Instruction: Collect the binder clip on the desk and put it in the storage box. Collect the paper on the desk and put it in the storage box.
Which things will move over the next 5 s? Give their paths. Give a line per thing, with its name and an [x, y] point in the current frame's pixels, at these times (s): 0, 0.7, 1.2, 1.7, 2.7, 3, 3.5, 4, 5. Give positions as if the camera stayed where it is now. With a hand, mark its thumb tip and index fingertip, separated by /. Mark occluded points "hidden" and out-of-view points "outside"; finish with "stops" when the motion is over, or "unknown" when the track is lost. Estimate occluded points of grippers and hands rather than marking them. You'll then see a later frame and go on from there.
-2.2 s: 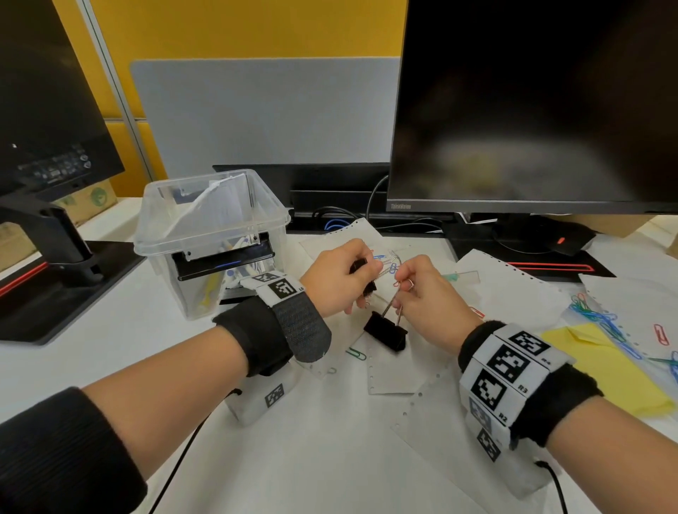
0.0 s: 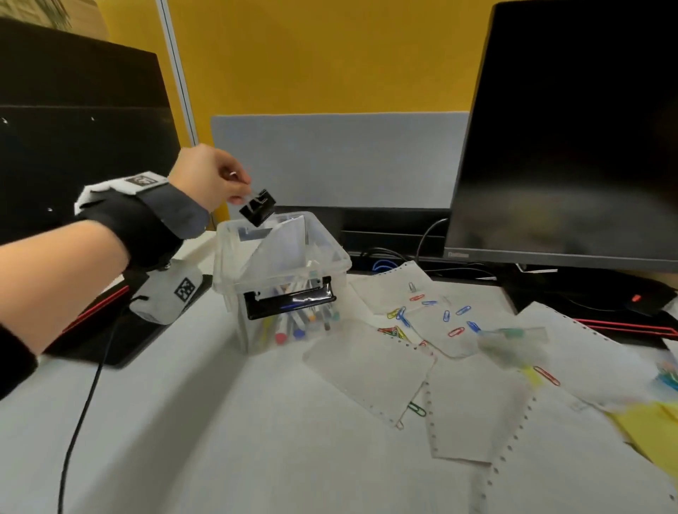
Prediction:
clear plastic storage box: [282, 282] [282, 282] [282, 282] [278, 290] [272, 303] stops
white punched paper sheets: [369, 367] [369, 367] [369, 367] [369, 367] [369, 367] [443, 393] [600, 343] [510, 317] [585, 430]
white punched paper sheet: [572, 461] [572, 461] [572, 461] [572, 461] [572, 461] [565, 501] [655, 446] hidden hidden

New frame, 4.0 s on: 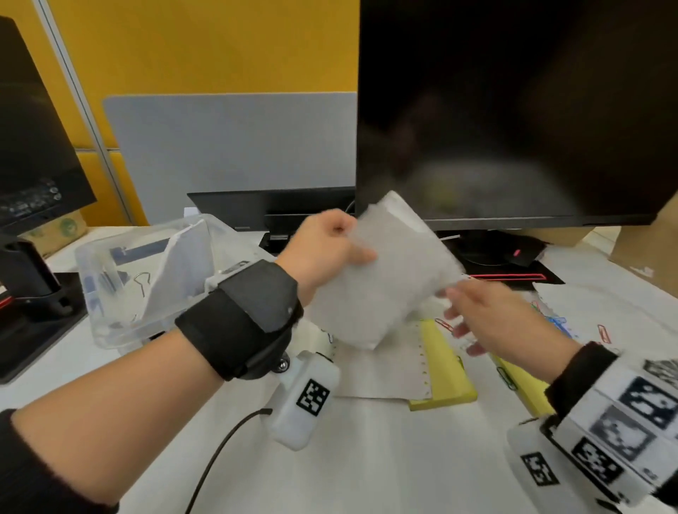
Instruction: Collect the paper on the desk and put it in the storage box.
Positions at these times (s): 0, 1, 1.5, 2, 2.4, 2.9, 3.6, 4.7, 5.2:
white punched paper sheets: [383, 271] [419, 348] [414, 275] [431, 335] [459, 310] [428, 265] [436, 282] [489, 256] [492, 262]
white punched paper sheet: [593, 313] [593, 313] [593, 313] [593, 313] [593, 313] [559, 300] [547, 282] hidden hidden
left hand: [376, 252]/[367, 238] [421, 323]/[432, 312] [386, 277]/[387, 241] [395, 313]/[409, 316] [437, 318]/[446, 314] [417, 283]/[409, 232] [417, 287]/[421, 258] [364, 217]/[352, 225] [383, 328]/[374, 299]
right hand: [442, 286]/[433, 303] [421, 309]/[433, 315] [489, 362]/[477, 306] [491, 294]/[486, 302] [474, 284]/[454, 283] [563, 304]/[565, 288] [526, 297]/[536, 297] [504, 261]/[544, 189] [508, 270]/[551, 192]

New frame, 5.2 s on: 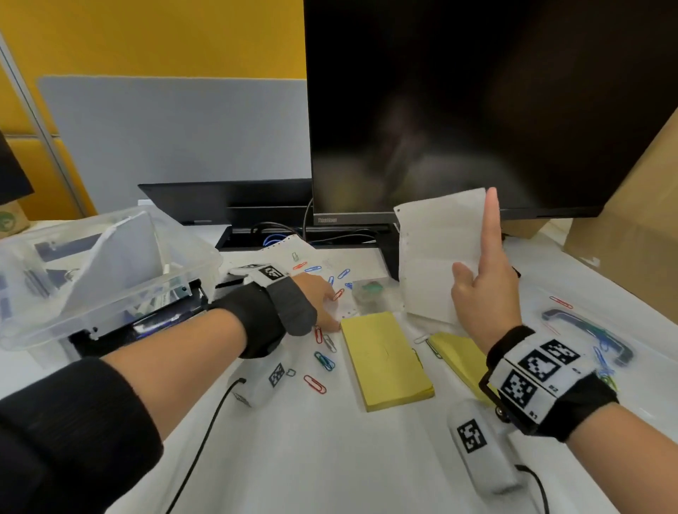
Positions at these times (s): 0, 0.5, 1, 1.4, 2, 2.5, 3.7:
white punched paper sheets: [440, 254] [410, 247] [396, 260] [397, 246] [404, 245] [405, 250] [308, 300]
white punched paper sheet: [284, 254] [289, 255] [293, 255] [295, 255] [298, 281] [325, 259] hidden
left hand: [340, 322]/[333, 293] [321, 262]/[335, 261] [369, 215]/[375, 198] [295, 287]/[295, 259] [291, 301]/[277, 304] [302, 269]/[294, 257] [298, 251]/[292, 232]
right hand: [458, 263]/[495, 184] [443, 276]/[424, 192] [398, 259]/[398, 226] [408, 266]/[415, 193] [421, 279]/[390, 220] [420, 272]/[410, 226] [335, 305]/[334, 256]

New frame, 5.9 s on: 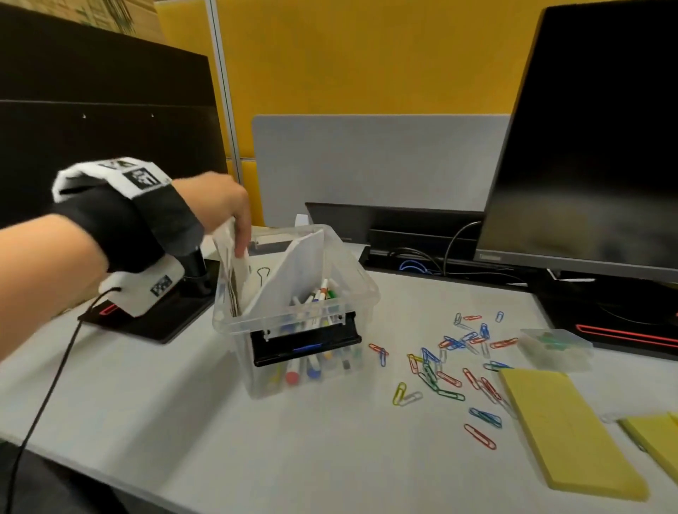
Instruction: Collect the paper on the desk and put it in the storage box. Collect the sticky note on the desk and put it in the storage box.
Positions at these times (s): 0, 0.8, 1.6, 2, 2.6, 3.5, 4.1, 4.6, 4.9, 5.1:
yellow sticky note pad: [570, 430] [570, 430] [570, 430] [570, 430] [572, 434] [553, 373] [578, 323] [601, 321] hidden hidden
creased yellow sticky note pad: [657, 440] [657, 440] [657, 440] [657, 440] [662, 451] [628, 370] [632, 387] [632, 386] hidden hidden

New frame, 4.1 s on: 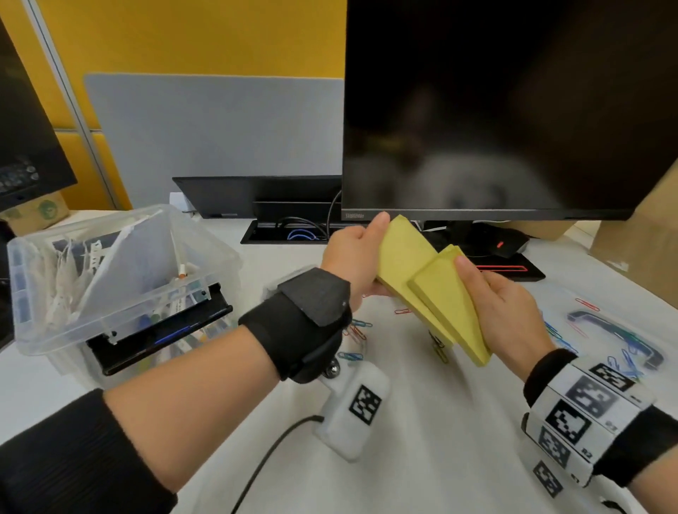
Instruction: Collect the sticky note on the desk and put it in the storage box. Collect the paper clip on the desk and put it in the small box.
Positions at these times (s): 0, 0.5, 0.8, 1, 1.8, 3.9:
yellow sticky note pad: [405, 260] [420, 256] hidden hidden hidden [90, 235]
creased yellow sticky note pad: [451, 305] [449, 304] hidden hidden hidden [92, 241]
left hand: [388, 211]/[391, 243] [451, 283]/[435, 274] unknown
right hand: [459, 256]/[455, 292] [455, 260]/[465, 275] unknown

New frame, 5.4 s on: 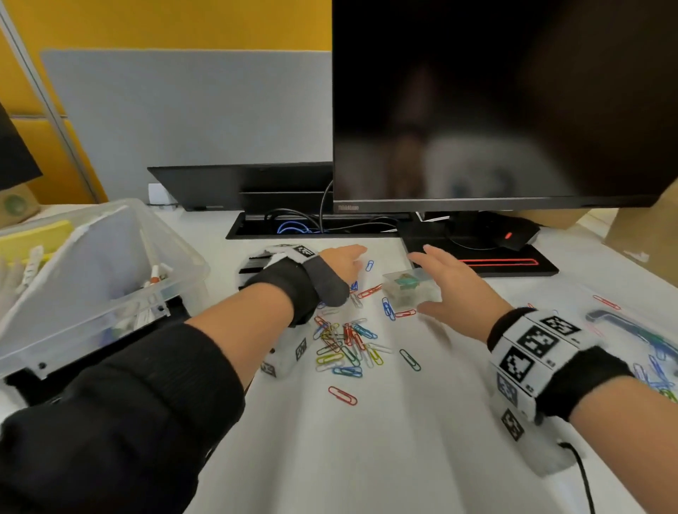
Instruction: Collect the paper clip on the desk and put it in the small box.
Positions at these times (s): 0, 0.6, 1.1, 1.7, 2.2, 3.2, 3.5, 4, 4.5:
small clear plastic box: [409, 287] [411, 284] [400, 292] [384, 282] [377, 289] [359, 292] [360, 292] [360, 287] [372, 276]
clear lid with handle: [625, 334] [625, 334] [625, 334] [600, 359] [550, 363] [512, 273] [495, 243] [495, 232] [569, 316]
pile of colored paper clips: [347, 334] [354, 342] [360, 353] stops
bunch of mostly blue paper clips: [558, 328] [558, 328] [558, 328] [558, 328] [558, 328] [400, 330] [386, 341] stops
left hand: [359, 262]/[360, 244] [370, 297]/[377, 278] [398, 279]/[393, 266] [379, 263]/[371, 255] [373, 266]/[363, 259] [355, 266]/[343, 258] [353, 266]/[342, 259] [352, 264]/[341, 258] [353, 255]/[343, 255]
right hand: [414, 304]/[405, 249] [425, 272]/[425, 265] [432, 294]/[433, 274] [514, 371]/[488, 383] [631, 380]/outside [547, 240]/[576, 245] [531, 219]/[573, 187] [554, 235]/[597, 205] [636, 306]/[660, 333]

